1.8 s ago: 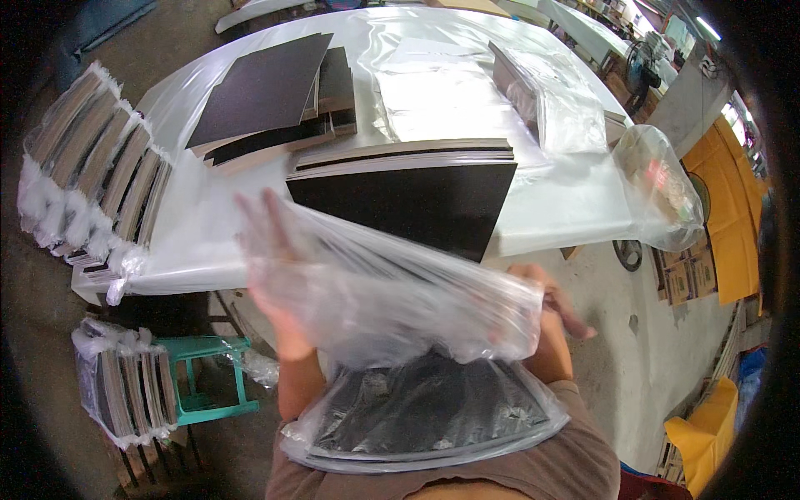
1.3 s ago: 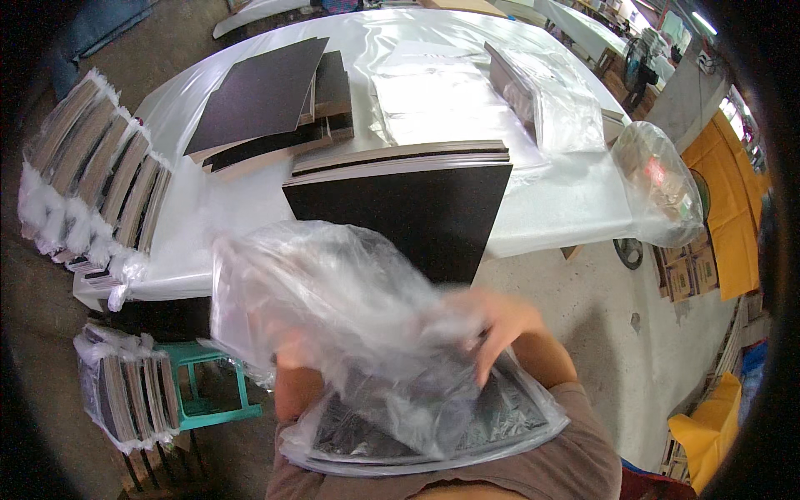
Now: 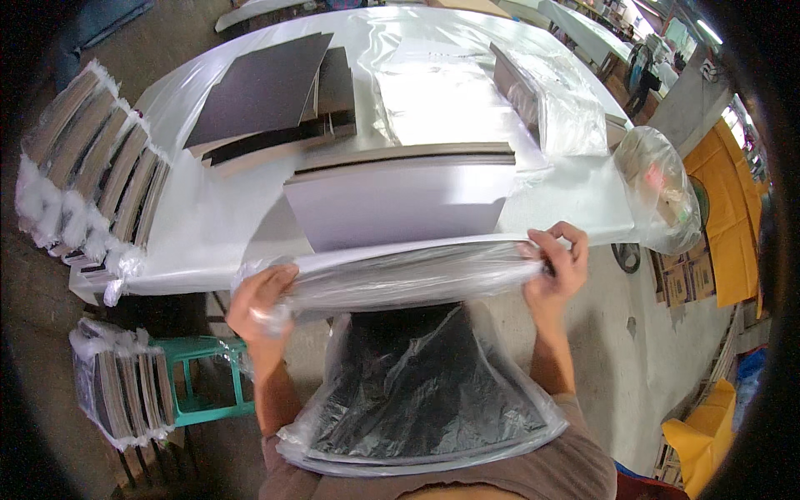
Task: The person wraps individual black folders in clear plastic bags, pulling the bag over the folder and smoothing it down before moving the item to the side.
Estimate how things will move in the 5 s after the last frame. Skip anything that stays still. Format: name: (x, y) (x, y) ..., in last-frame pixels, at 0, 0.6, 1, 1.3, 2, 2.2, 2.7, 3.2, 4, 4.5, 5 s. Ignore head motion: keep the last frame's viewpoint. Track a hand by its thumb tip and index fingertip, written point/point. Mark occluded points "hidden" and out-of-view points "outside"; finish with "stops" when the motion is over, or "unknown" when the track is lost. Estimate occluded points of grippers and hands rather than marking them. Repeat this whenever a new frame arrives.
black and white board: (406, 265) (402, 359) (404, 379) (412, 357) (412, 388) (433, 386) stops
clear plastic bag: (406, 280) (421, 365) (418, 391) (416, 366) (419, 394) (421, 400) (432, 392) stops
clear plastic bag: hidden hidden hidden hidden hidden hidden (358, 279) (418, 245) (416, 300) (418, 313) (413, 305)
crumpled bunch of clear plastic bags: (269, 315) (318, 316) (316, 332) (331, 313) (328, 330) (327, 336) (309, 252) (318, 252) (350, 210) (349, 217) (334, 242)
left hand: (288, 280)/(284, 272) (328, 317)/(340, 313) (330, 348)/(330, 328) (339, 315)/(338, 307) (332, 294)/(340, 300) (307, 295)/(319, 305) (308, 259)/(332, 201) (329, 246)/(341, 242) (387, 219)/(379, 207) (387, 227)/(371, 202) (390, 238)/(375, 225)
right hand: (527, 247)/(535, 229) (495, 310)/(485, 290) (490, 321)/(481, 302) (475, 327)/(471, 306) (468, 309)/(467, 299) (479, 303)/(486, 292) (355, 267)/(362, 249) (465, 180)/(456, 185) (439, 250)/(449, 245) (444, 247)/(444, 234) (436, 238)/(460, 236)

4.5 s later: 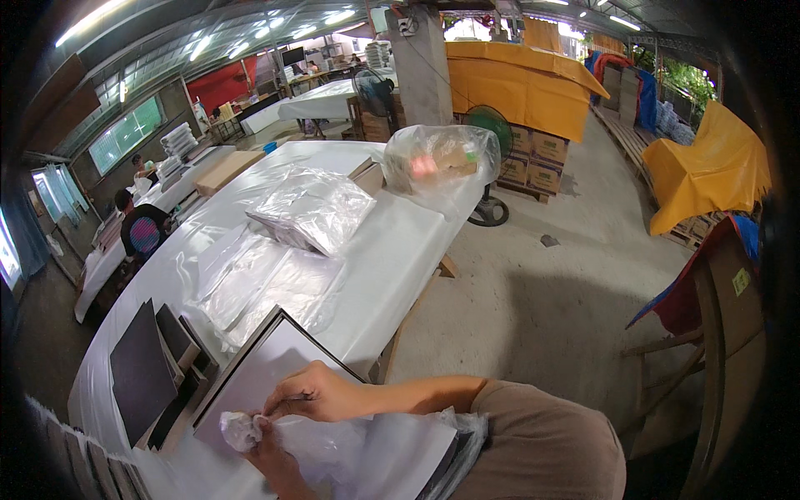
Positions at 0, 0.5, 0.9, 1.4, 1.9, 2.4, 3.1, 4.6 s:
black and white board: (278, 362) (278, 362) (278, 362) (278, 362) (278, 362) (278, 362) (278, 362) (259, 429)
clear plastic bag: (319, 450) (311, 448) (307, 452) (290, 429) (297, 417) (301, 416) (296, 414) (262, 404)
crumpled bunch of clear plastic bags: (239, 430) (242, 450) (242, 450) (247, 437) (255, 437) (256, 417) (248, 441) (214, 452)
left hand: (259, 420)/(244, 411) (266, 424)/(257, 422) (261, 432)/(262, 432) (281, 412)/(280, 423) (292, 411)/(285, 420) (280, 407)/(269, 391) (257, 416)/(272, 412) (218, 455)/(201, 441)
right hand: (279, 411)/(269, 406) (278, 407)/(285, 395) (280, 411)/(280, 400) (280, 405)/(253, 375) (273, 395)/(262, 357) (286, 392)/(277, 379) (328, 441)/(304, 430) (332, 339)/(290, 304)

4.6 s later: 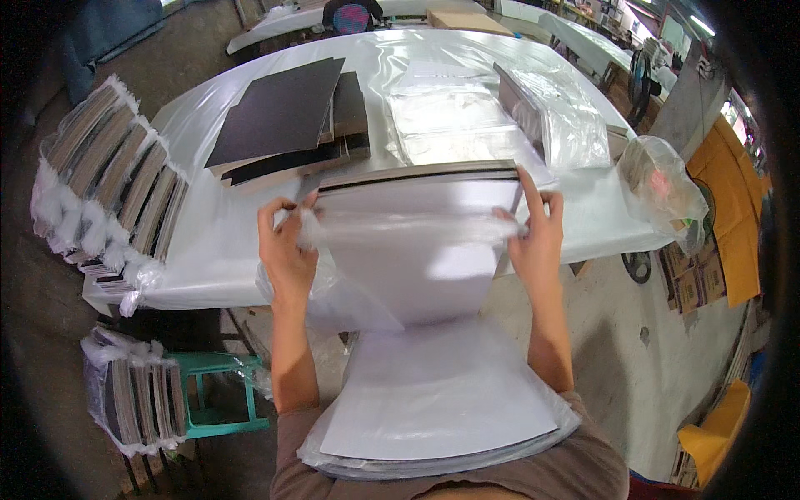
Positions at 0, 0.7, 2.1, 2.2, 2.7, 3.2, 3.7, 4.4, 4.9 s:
black and white board: (415, 256) (423, 331) (433, 399) (447, 400) stops
clear plastic bag: (412, 229) (429, 333) (432, 413) (434, 413) (453, 404) stops
clear plastic bag: hidden hidden hidden hidden (403, 255) (416, 266) (430, 280) (452, 289) (483, 264)
crumpled bunch of clear plastic bags: (304, 231) (342, 314) (301, 319) (295, 316) (364, 262) (384, 289) (339, 307) (343, 287) (346, 283)
left hand: (304, 236)/(302, 212) (357, 325)/(355, 318) (280, 303)/(307, 287) (263, 304)/(302, 277) (390, 262)/(392, 253) (404, 248)/(414, 238) (267, 255)/(278, 278) (470, 243)/(458, 231) (458, 271)/(441, 264)
right hand: (520, 233)/(525, 172) (516, 304)/(500, 304) (493, 321)/(496, 308) (492, 323)/(494, 306) (418, 260)/(433, 244) (445, 236)/(431, 214) (519, 204)/(518, 200) (478, 238)/(481, 233) (514, 219)/(479, 222)

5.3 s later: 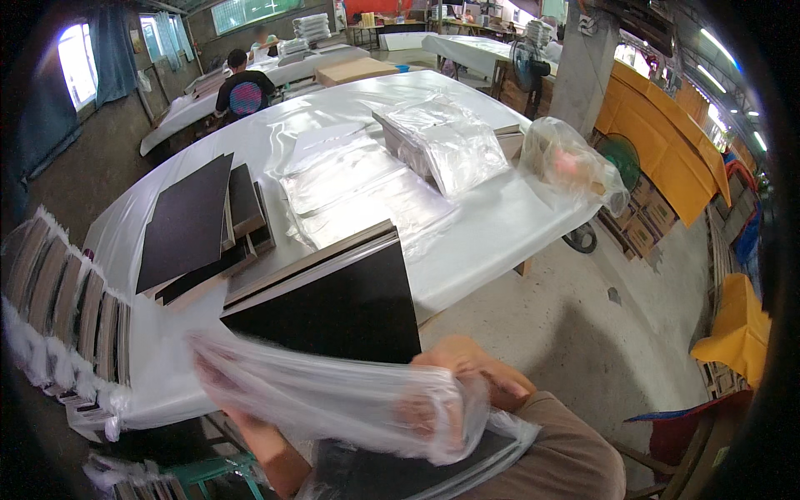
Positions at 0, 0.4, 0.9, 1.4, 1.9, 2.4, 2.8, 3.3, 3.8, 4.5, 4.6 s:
black and white board: (338, 315) (338, 315) (338, 315) (321, 337) (363, 396) (424, 456) (393, 452) stops
clear plastic bag: (344, 394) (312, 417) (314, 378) (326, 357) (364, 395) (425, 459) (395, 456) stops
clear plastic bag: hidden hidden hidden hidden hidden hidden (238, 445) (239, 419) (343, 321) (356, 347) (357, 346)
crumpled bunch of clear plastic bags: hidden hidden hidden (338, 392) (292, 441) hidden hidden hidden hidden hidden hidden
left hand: (222, 355)/(235, 336) (332, 406)/(340, 376) (235, 392)/(209, 349) (238, 382)/(231, 362) (311, 405)/(314, 393) (314, 407)/(315, 404) (140, 422)/(138, 417) (270, 374)/(286, 296) (323, 330)/(325, 330) (356, 325)/(339, 296) (360, 325)/(349, 299)
right hand: (480, 429)/(428, 430) (450, 428)/(396, 412) (424, 345)/(399, 311) (428, 300)/(422, 270) (457, 346)/(437, 323) (431, 360)/(428, 355) (466, 321)/(470, 316) (323, 352)/(324, 329) (366, 285)/(362, 274) (361, 312)/(362, 284) (361, 310)/(363, 280)

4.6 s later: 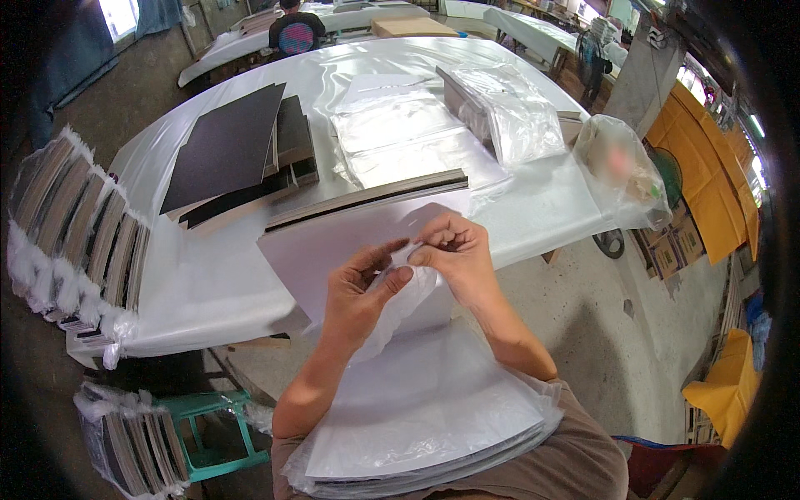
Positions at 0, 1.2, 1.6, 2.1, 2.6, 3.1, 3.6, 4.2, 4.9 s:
black and white board: (356, 234) (356, 234) (356, 234) (356, 234) (384, 297) (403, 346) (412, 410) (410, 392) (410, 392)
clear plastic bag: (400, 294) (389, 315) (444, 367) (357, 315) (392, 308) (402, 348) (414, 414) (413, 396) (413, 396)
left hand: (407, 272)/(399, 243) (284, 266)/(299, 271) (356, 361)/(369, 349) (255, 319)/(234, 267) (262, 331)/(262, 314) (323, 353)/(327, 346) (313, 340)/(322, 340) (305, 333)/(307, 327) (307, 339)/(309, 334)
right hand: (410, 256)/(418, 225) (499, 383)/(467, 374) (503, 371)/(472, 358) (466, 319)/(453, 293) (490, 274)/(484, 250) (474, 325)/(462, 319) (454, 324)/(455, 314) (392, 201)/(387, 193) (409, 146)/(406, 149)

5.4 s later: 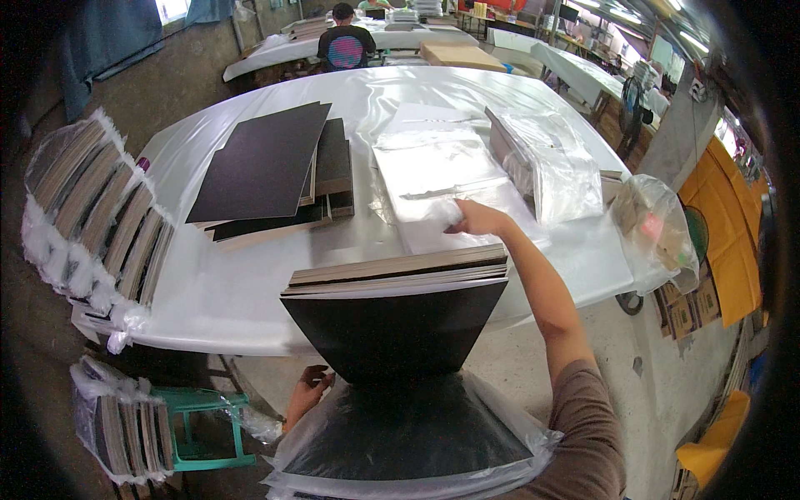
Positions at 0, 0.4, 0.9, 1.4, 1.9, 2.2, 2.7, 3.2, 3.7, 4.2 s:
bunch of clear plastic bags: (444, 219) (454, 186) (497, 159) (561, 269) (598, 162) (639, 215) hidden (528, 457) (430, 408) (419, 384)
left hand: (328, 375)/(324, 369) (327, 381)/(319, 372) (256, 345)/(237, 333) (468, 342)/(480, 284) (440, 116)/(452, 105) (414, 240)/(418, 233) (587, 361)/(591, 285) (395, 370)/(391, 322) (375, 341)/(406, 347) (366, 291)/(355, 328)
right hand: (448, 234)/(442, 209) (483, 167)/(477, 142) (539, 110)/(526, 97) (606, 191)/(601, 211) (669, 143)/(668, 147) (692, 186)/(687, 177) (670, 240)/(679, 214) (593, 331)/(591, 307) (389, 361)/(410, 361) (356, 411)/(359, 411)

